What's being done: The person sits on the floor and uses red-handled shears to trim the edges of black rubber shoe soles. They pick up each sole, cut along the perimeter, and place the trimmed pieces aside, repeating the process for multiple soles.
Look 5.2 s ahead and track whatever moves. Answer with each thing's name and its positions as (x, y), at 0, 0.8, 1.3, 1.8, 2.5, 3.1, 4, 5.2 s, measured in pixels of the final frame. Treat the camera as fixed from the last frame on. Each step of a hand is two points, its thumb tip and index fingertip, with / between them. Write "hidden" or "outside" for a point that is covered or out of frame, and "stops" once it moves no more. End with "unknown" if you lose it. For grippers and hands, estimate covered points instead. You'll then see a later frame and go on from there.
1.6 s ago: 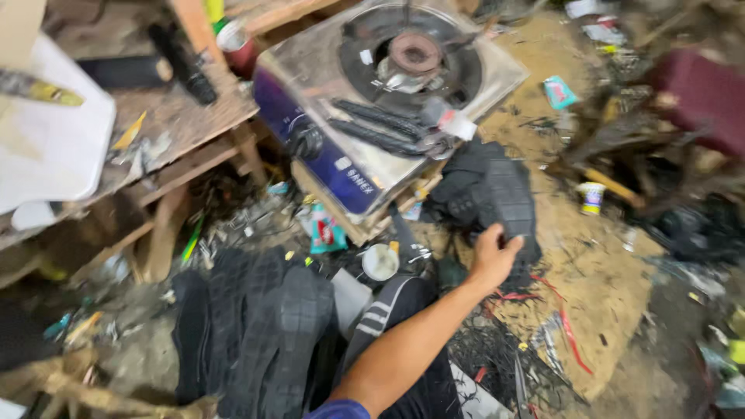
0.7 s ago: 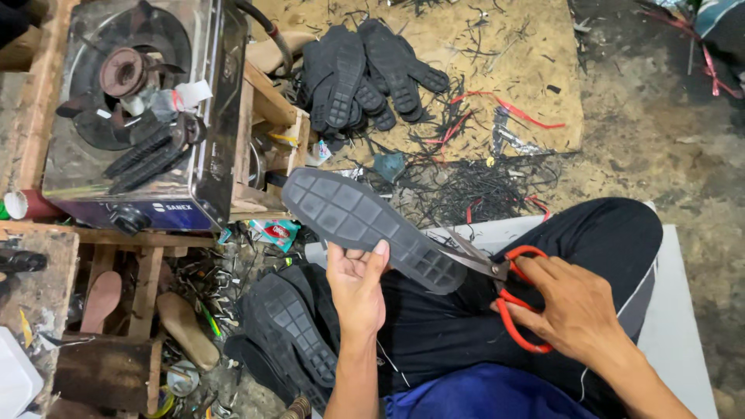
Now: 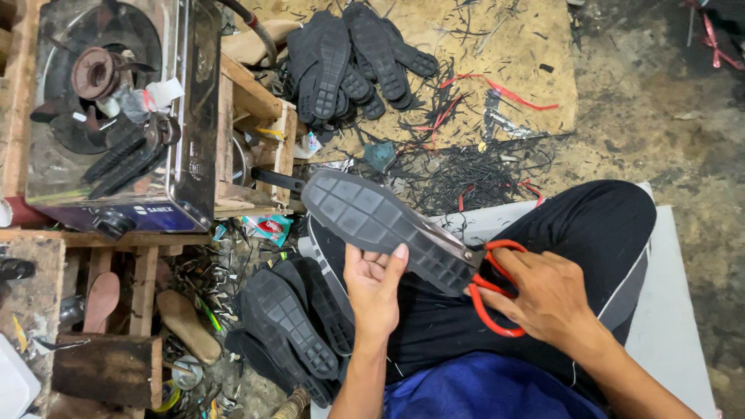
red-handled shears: (477, 265) (464, 262) (465, 261) (464, 258) (468, 250) (481, 253) (485, 257) (462, 258)
black rubber shoe sole: (387, 230) (393, 245) (394, 255) (398, 262) (407, 272) (390, 276) (396, 286) (357, 253)
left hand: (403, 250)/(378, 219) (397, 252)/(378, 227) (396, 256)/(380, 229) (400, 264)/(390, 235) (401, 271)/(405, 245) (386, 265)/(388, 239) (392, 280)/(399, 260) (393, 256)/(346, 223)
right hand: (476, 292)/(494, 255) (463, 293)/(485, 256) (465, 293)/(484, 255) (463, 290)/(486, 254) (471, 285)/(491, 253) (487, 290)/(503, 252) (492, 291)/(512, 252) (460, 294)/(482, 252)

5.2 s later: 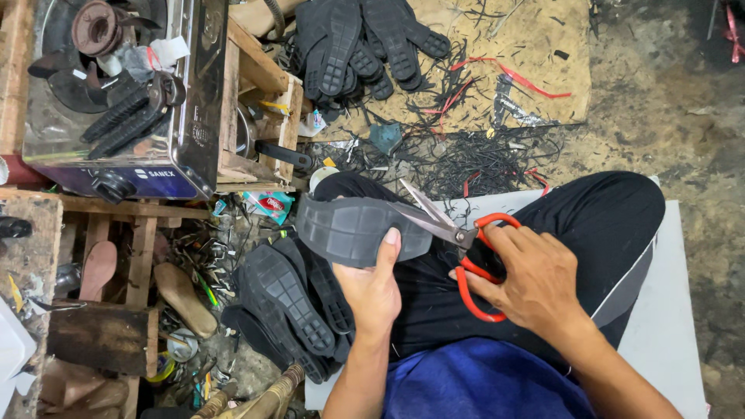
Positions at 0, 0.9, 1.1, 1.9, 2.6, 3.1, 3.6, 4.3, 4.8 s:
red-handled shears: (464, 241) (462, 250) (464, 250) (464, 252) (474, 254) (465, 248) (464, 247) (461, 245) (473, 248)
black rubber shoe sole: (359, 230) (365, 226) (363, 223) (368, 216) (381, 222) (398, 228) (394, 233) (405, 241) (384, 270)
left hand: (395, 236)/(349, 201) (388, 235)/(368, 202) (387, 231)/(369, 206) (395, 237)/(379, 211) (381, 230)/(353, 196) (409, 242)/(363, 207) (380, 224)/(363, 199) (395, 231)/(392, 216) (394, 250)/(398, 222)
right hand: (460, 277)/(485, 236) (466, 283)/(490, 251) (470, 284)/(487, 244) (464, 285)/(487, 254) (476, 286)/(492, 247) (466, 280)/(487, 241) (465, 278)/(487, 244) (462, 278)/(481, 236) (478, 282)/(497, 242)

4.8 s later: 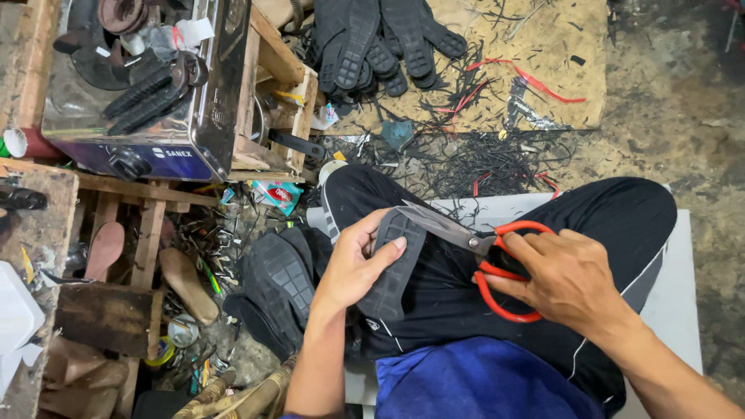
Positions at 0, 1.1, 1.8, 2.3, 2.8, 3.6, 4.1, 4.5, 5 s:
red-handled shears: (482, 246) (494, 244) (473, 249) (471, 247) (476, 255) (504, 243) (562, 214) (592, 186) (553, 196)
black rubber shoe sole: (391, 263) (375, 272) (329, 220) (342, 208) (351, 204) (354, 201) (317, 224) (281, 299) (258, 308)
left hand: (403, 243)/(407, 216) (398, 250)/(407, 227) (390, 221)/(350, 189) (400, 234)/(358, 179) (398, 239)/(364, 175) (380, 210)/(369, 181) (358, 236)/(325, 206) (298, 308)/(270, 298) (362, 274)/(338, 256)
right hand: (485, 279)/(506, 241) (505, 275)/(522, 238) (470, 283)/(494, 246) (473, 280)/(494, 242) (480, 290)/(502, 253) (501, 269)/(514, 264) (555, 232)/(552, 225) (574, 191)/(570, 195) (539, 207)/(554, 194)

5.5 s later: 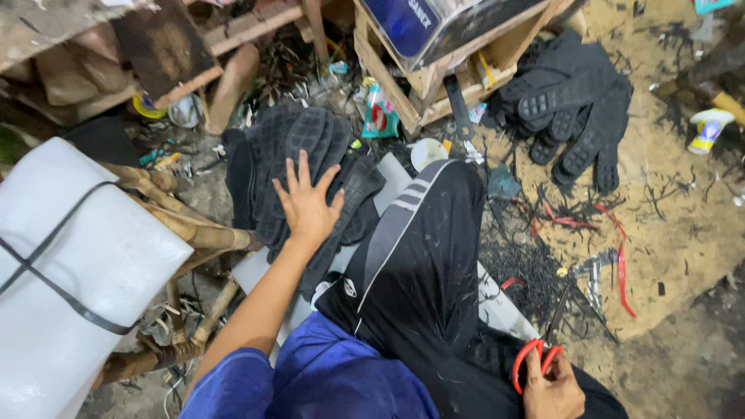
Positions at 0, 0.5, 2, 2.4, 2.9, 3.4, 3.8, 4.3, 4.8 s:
red-handled shears: (544, 343) (545, 339) (547, 336) (541, 330) (520, 312) (544, 306) (559, 335) (497, 347) (500, 335)
black rubber shoe sole: (594, 128) (594, 128) (594, 128) (594, 128) (593, 124) (643, 138) (500, 206) (495, 207) (497, 235)
left hand: (345, 187)/(340, 156) (405, 244)/(405, 206) (467, 185)/(477, 155) (689, 104)/(705, 77) (582, 162)/(599, 122) (647, 171)/(673, 150) (514, 212)/(529, 192) (500, 229)/(507, 193) (499, 265)/(505, 230)
right hand: (531, 335)/(552, 339) (528, 326)/(547, 332) (533, 347)/(567, 346) (527, 345)/(553, 348) (507, 334)/(527, 332) (528, 318)/(550, 317) (553, 321)/(534, 322) (469, 354)/(483, 371) (464, 350)/(518, 350)

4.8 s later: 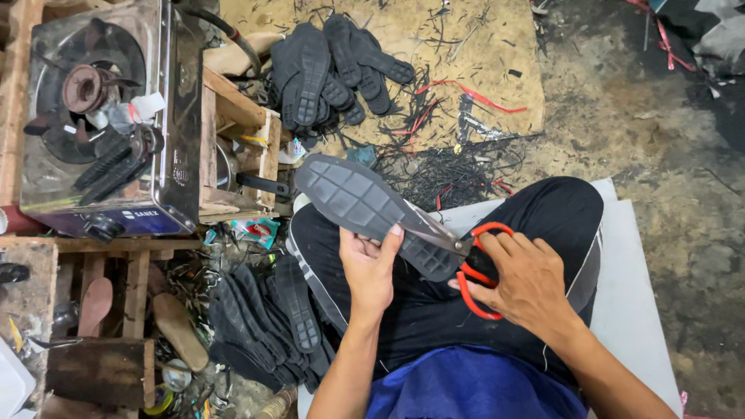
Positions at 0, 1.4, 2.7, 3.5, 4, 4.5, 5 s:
red-handled shears: (463, 250) (464, 263) (457, 251) (459, 238) (463, 236) (471, 232) (474, 234)
black rubber shoe sole: (375, 215) (369, 221) (386, 242) (398, 253) (390, 255) (384, 258) (385, 267)
left hand: (398, 228)/(374, 207) (376, 229)/(358, 209) (385, 235)/(374, 212) (401, 250)/(385, 216) (392, 251)/(378, 210) (387, 258)/(379, 214) (385, 268)/(387, 222)
right hand: (460, 286)/(482, 243) (458, 302)/(480, 255) (449, 286)/(477, 249) (457, 274)/(479, 235) (463, 273)/(485, 237) (474, 270)/(499, 235) (482, 272)/(499, 226)

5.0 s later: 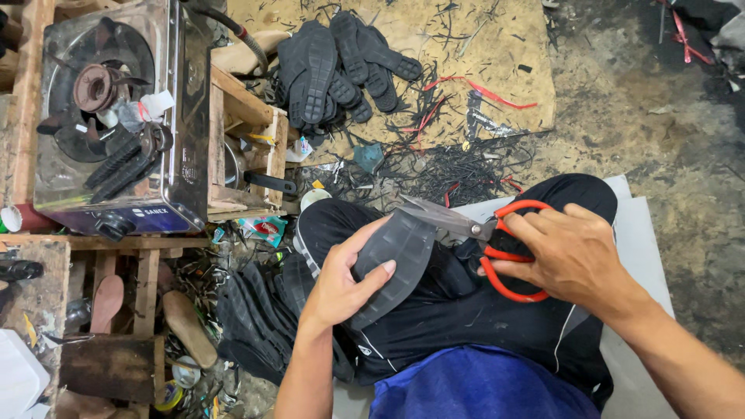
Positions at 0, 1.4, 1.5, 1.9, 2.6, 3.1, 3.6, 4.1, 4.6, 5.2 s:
red-handled shears: (483, 232) (477, 248) (464, 256) (436, 240) (445, 252) (443, 247) (445, 249) (445, 249) (448, 254) (455, 250)
black rubber shoe sole: (392, 265) (321, 214) (333, 226) (325, 244) (332, 222) (350, 225) (341, 219) (351, 220) (365, 223) (385, 231)
left hand: (392, 266)/(394, 220) (367, 224)/(335, 202) (358, 230)/(326, 213) (369, 240)/(337, 229) (367, 234)/(345, 216) (387, 242)/(365, 219) (371, 234)/(341, 208) (380, 239)/(357, 207) (353, 223)/(347, 202) (385, 236)/(350, 202)
right hand: (491, 270)/(509, 224) (471, 279)/(481, 253) (456, 291)/(476, 253) (425, 281)/(454, 234) (442, 287)/(470, 251) (443, 281)/(466, 245) (447, 283)/(467, 244) (449, 284)/(474, 249) (452, 288)/(471, 257) (460, 284)/(479, 248)

